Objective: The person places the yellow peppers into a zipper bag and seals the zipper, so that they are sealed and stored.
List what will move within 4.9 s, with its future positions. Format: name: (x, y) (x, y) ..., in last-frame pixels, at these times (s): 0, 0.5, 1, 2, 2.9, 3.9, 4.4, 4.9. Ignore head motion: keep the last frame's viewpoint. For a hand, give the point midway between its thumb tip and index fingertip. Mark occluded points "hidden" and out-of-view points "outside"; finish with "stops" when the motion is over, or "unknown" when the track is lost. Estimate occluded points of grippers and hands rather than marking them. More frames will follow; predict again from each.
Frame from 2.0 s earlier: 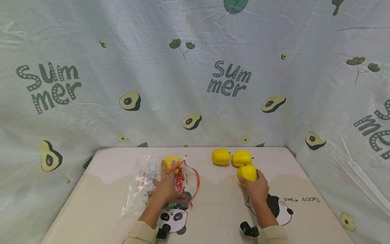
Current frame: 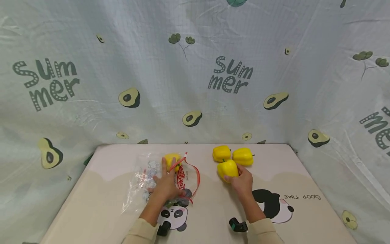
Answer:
yellow bell pepper: (227, 170) (223, 171) (217, 171) (207, 174) (201, 176) (194, 176) (190, 175) (187, 173)
right hand: (228, 170) (223, 170) (217, 171) (207, 173) (200, 175) (192, 175) (189, 174) (187, 172)

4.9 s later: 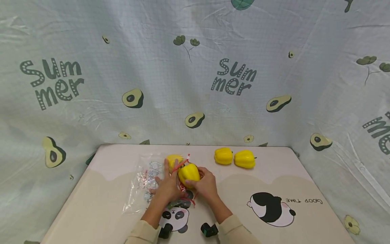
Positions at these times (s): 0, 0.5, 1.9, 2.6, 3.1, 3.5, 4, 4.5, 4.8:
yellow bell pepper: (189, 174) (188, 174) (186, 172) (185, 171) (186, 170) (185, 170) (183, 168) (180, 167) (180, 166)
yellow bell pepper: (175, 163) (175, 163) (171, 162) (168, 162) (168, 161) (166, 162) (165, 161) (160, 163) (159, 163)

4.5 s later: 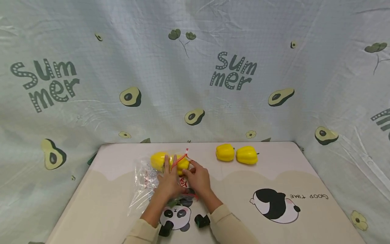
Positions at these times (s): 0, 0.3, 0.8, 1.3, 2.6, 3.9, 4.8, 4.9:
yellow bell pepper: (180, 165) (180, 164) (177, 163) (172, 162) (165, 162) stops
yellow bell pepper: (160, 161) (160, 161) (156, 161) (152, 163) (146, 164) stops
right hand: (184, 166) (184, 169) (183, 169) (180, 171) (179, 168) (226, 151) (247, 152) (247, 152)

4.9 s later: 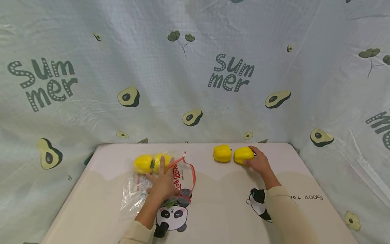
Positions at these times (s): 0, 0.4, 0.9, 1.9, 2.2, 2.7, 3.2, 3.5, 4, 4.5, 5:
yellow bell pepper: (244, 156) (247, 158) (245, 162) (231, 169) (227, 170) (220, 174) (211, 174) (207, 174) (195, 174) (183, 177) (181, 177)
right hand: (244, 153) (248, 155) (246, 161) (232, 166) (227, 167) (221, 171) (212, 171) (207, 171) (195, 171) (182, 174) (178, 174)

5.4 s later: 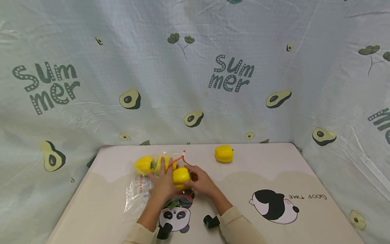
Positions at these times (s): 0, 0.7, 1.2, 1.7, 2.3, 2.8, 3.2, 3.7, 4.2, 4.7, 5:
yellow bell pepper: (181, 178) (176, 177) (174, 177) (172, 177) (170, 177) (159, 177) stops
right hand: (181, 173) (178, 174) (177, 176) (175, 176) (171, 176) (167, 177) (181, 169) (193, 162) (204, 157) (214, 153) (221, 147)

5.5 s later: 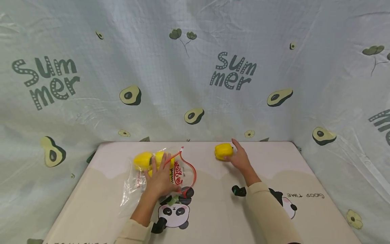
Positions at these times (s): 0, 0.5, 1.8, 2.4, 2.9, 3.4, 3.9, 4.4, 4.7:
yellow bell pepper: (224, 152) (223, 154) (218, 161) (214, 164) (211, 169) (204, 173) (190, 175) (182, 176) (180, 175)
right hand: (226, 148) (222, 152) (217, 159) (213, 163) (210, 166) (202, 171) (187, 173) (180, 173) (179, 173)

